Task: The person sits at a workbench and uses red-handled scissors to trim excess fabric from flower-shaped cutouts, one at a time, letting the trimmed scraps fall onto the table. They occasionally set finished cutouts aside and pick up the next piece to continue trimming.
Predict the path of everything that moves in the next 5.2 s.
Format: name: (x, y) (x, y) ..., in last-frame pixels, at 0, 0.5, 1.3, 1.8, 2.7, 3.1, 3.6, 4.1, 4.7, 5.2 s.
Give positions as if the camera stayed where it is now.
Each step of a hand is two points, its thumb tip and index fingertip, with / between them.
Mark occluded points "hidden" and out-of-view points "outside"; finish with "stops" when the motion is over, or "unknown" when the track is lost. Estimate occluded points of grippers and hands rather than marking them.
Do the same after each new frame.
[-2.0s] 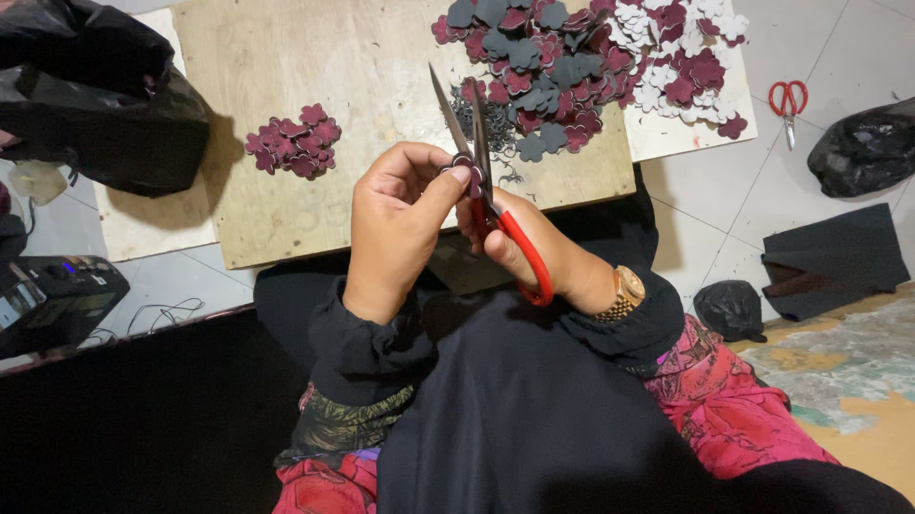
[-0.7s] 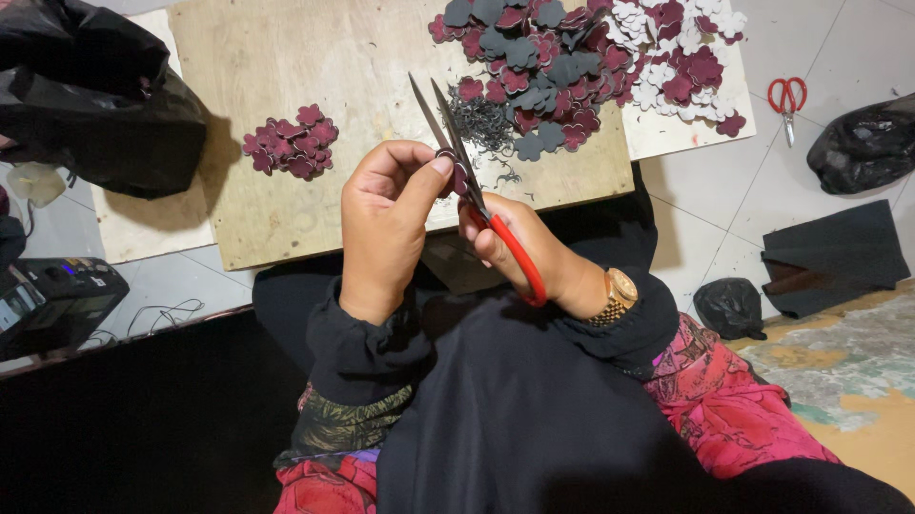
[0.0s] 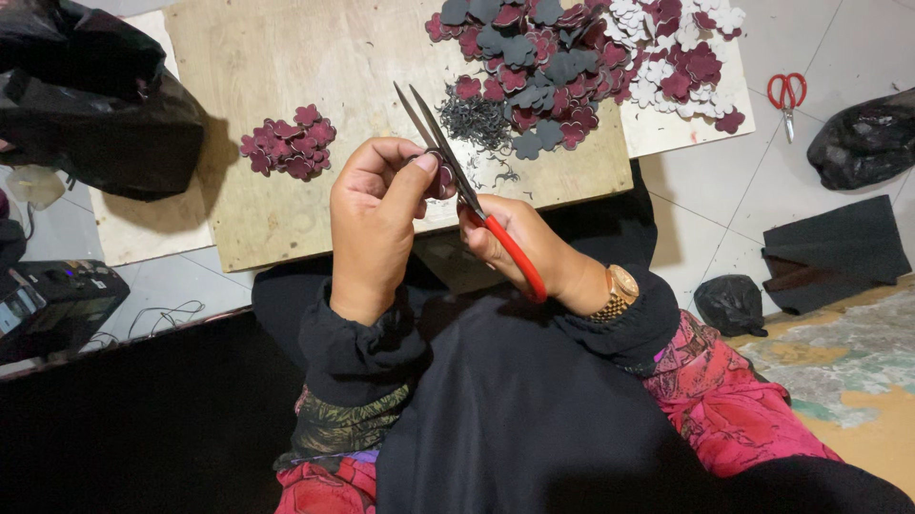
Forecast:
maroon fabric flower cutout: (437, 171) (411, 159) (417, 152) (422, 156) (420, 153) (428, 152) (428, 150) (417, 149) (438, 153) (449, 160)
left hand: (425, 159)/(425, 155) (423, 161)/(408, 142) (419, 157)/(398, 124) (425, 162)/(396, 133) (420, 158)/(404, 145) (427, 158)/(409, 153) (428, 159)/(406, 150) (417, 156)/(397, 145) (438, 161)/(417, 143) (437, 161)/(432, 161)
right hand: (472, 237)/(473, 242) (470, 235)/(472, 242) (474, 248)/(467, 237) (474, 248)/(464, 236) (473, 240)/(472, 245) (477, 247)/(462, 234) (472, 242)/(465, 235) (473, 242)/(471, 247) (482, 250)/(462, 238) (498, 248)/(462, 242)

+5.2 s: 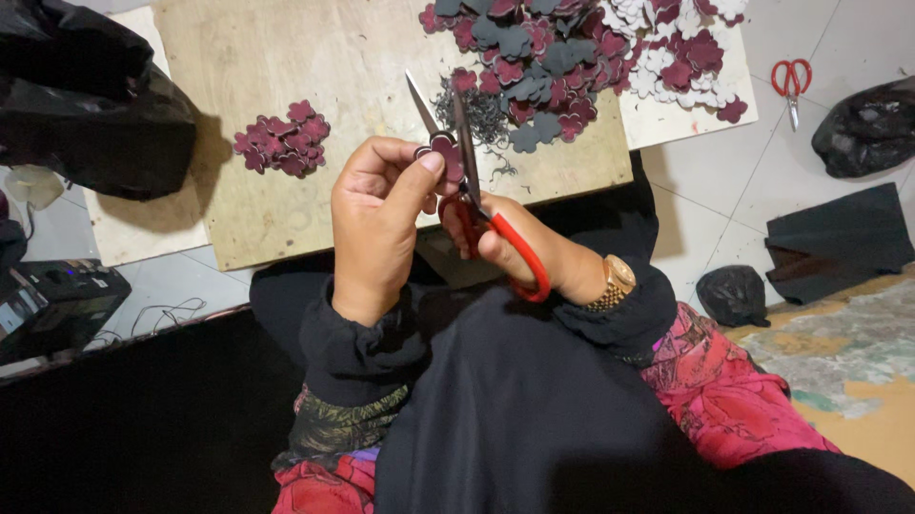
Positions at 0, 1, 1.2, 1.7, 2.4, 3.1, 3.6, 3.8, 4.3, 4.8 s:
maroon fabric flower cutout: (442, 157) (456, 167) (440, 159) (444, 178) (440, 172) (449, 182) (452, 180) (454, 179) (454, 171) (448, 165)
left hand: (429, 159)/(424, 159) (450, 172)/(445, 169) (436, 166)/(431, 160) (439, 180)/(433, 175) (442, 179)/(431, 168) (447, 184)/(439, 183) (453, 184)/(442, 185) (454, 180)/(441, 184) (449, 175)/(437, 179) (445, 171)/(441, 160)
right hand: (493, 247)/(457, 240) (493, 254)/(451, 222) (500, 261)/(438, 212) (495, 267)/(443, 231) (491, 269)/(446, 224) (499, 264)/(447, 234) (495, 260)/(452, 237) (499, 251)/(453, 232) (490, 244)/(459, 227) (489, 236)/(468, 232)

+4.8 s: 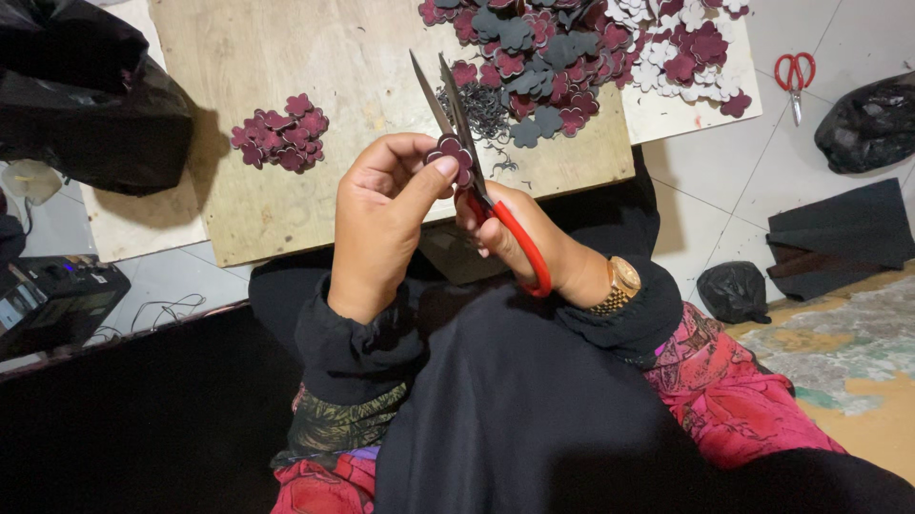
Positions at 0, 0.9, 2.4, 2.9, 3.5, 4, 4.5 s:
large red-handled scissors: (479, 187) (471, 187) (464, 199) (464, 199) (471, 194) stops
maroon fabric flower cutout: (449, 158) (430, 156) (420, 147) (426, 144) (425, 138) (425, 143) (442, 150)
left hand: (445, 164)/(442, 153) (422, 152)/(419, 149) (416, 150)/(410, 132) (427, 152)/(405, 136) (424, 152)/(400, 144) (416, 153)/(400, 145) (435, 160)/(419, 153)
right hand: (490, 231)/(469, 227) (487, 231)/(457, 217) (468, 249)/(447, 227) (469, 250)/(451, 227) (483, 239)/(470, 233) (474, 236)/(474, 238) (487, 243)/(468, 232)

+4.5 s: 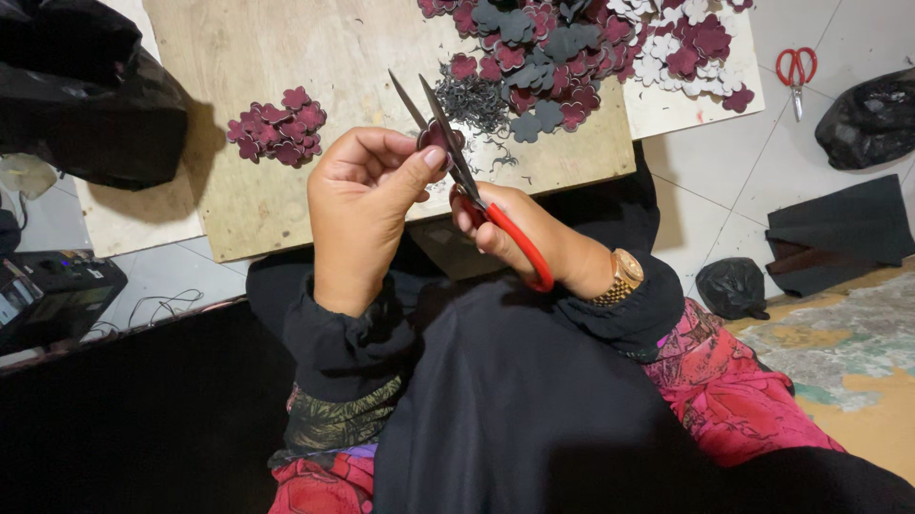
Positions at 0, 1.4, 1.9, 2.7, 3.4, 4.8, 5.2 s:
maroon fabric flower cutout: (439, 144) (457, 161) (449, 161) (454, 170) (450, 161) (419, 148) (409, 145)
left hand: (432, 154)/(416, 147) (447, 161)/(441, 158) (446, 165)/(436, 150) (443, 165)/(435, 163) (437, 155)/(432, 153) (416, 142)/(416, 131) (414, 141)/(402, 130)
right hand: (485, 239)/(466, 228) (495, 243)/(452, 220) (499, 241)/(454, 218) (495, 244)/(461, 230) (484, 234)/(466, 224) (475, 219)/(478, 226) (468, 218)/(478, 228)

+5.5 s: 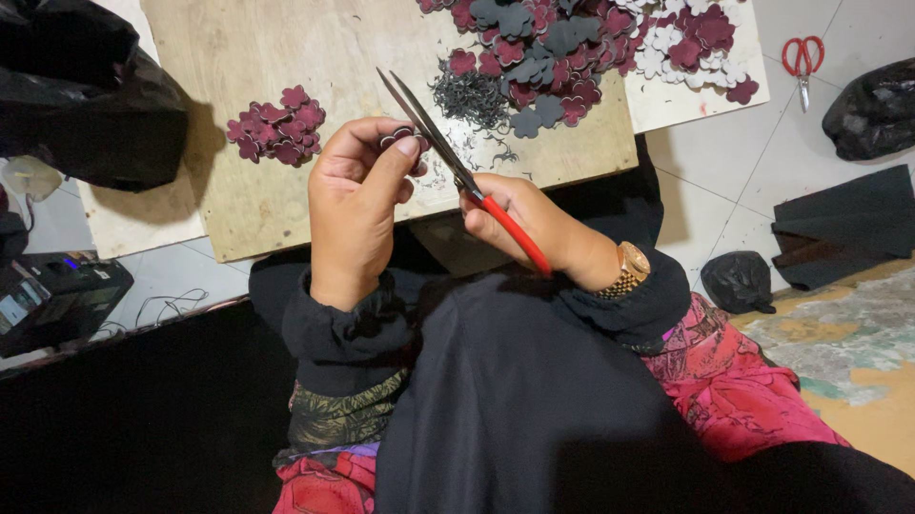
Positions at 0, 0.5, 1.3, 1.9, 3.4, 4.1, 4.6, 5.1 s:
large red-handled scissors: (466, 181) (465, 187) (466, 192) (497, 155) (458, 176) (367, 189) (353, 183) (343, 242)
maroon fabric flower cutout: (405, 144) (410, 154) (409, 158) (420, 150) (398, 188) (311, 214) (303, 222) (267, 220)
left hand: (408, 145)/(404, 131) (419, 158)/(388, 131) (416, 164)/(383, 140) (405, 156)/(400, 122) (385, 196)/(386, 180) (310, 227)/(302, 219) (298, 233)/(291, 219) (266, 226)/(256, 217)
right hand: (466, 222)/(471, 223) (471, 237)/(470, 228) (475, 234)/(482, 230) (489, 192)/(476, 195) (426, 210)/(436, 211) (345, 228)/(354, 222) (334, 229)/(343, 229) (332, 292)/(339, 265)

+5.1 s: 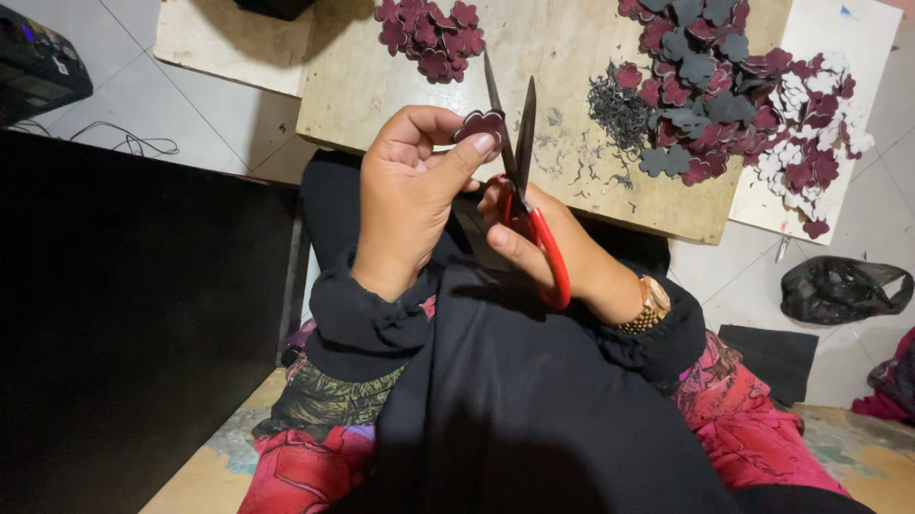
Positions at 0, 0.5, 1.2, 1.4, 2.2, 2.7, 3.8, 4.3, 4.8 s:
large red-handled scissors: (520, 193) (543, 190) (567, 192) (569, 191) (561, 196) (556, 201) (657, 138) (671, 137) (675, 145)
maroon fabric flower cutout: (480, 133) (518, 130) (553, 132) (554, 131) (532, 135) (524, 140) (517, 129) (495, 137) hidden
left hand: (479, 139)/(466, 123) (519, 139)/(497, 135) (551, 142)/(526, 141) (548, 143)/(527, 142) (531, 143)/(519, 127) (524, 150)/(513, 133) (473, 123)/(504, 106) (489, 124)/(488, 127) (491, 70)/(379, 1)
right hand: (493, 238)/(488, 212) (531, 226)/(505, 202) (564, 220)/(525, 209) (571, 220)/(532, 220) (567, 233)/(545, 234) (558, 239)/(545, 241) (666, 144)/(616, 158) (674, 140)/(625, 155) (664, 147)/(627, 158)

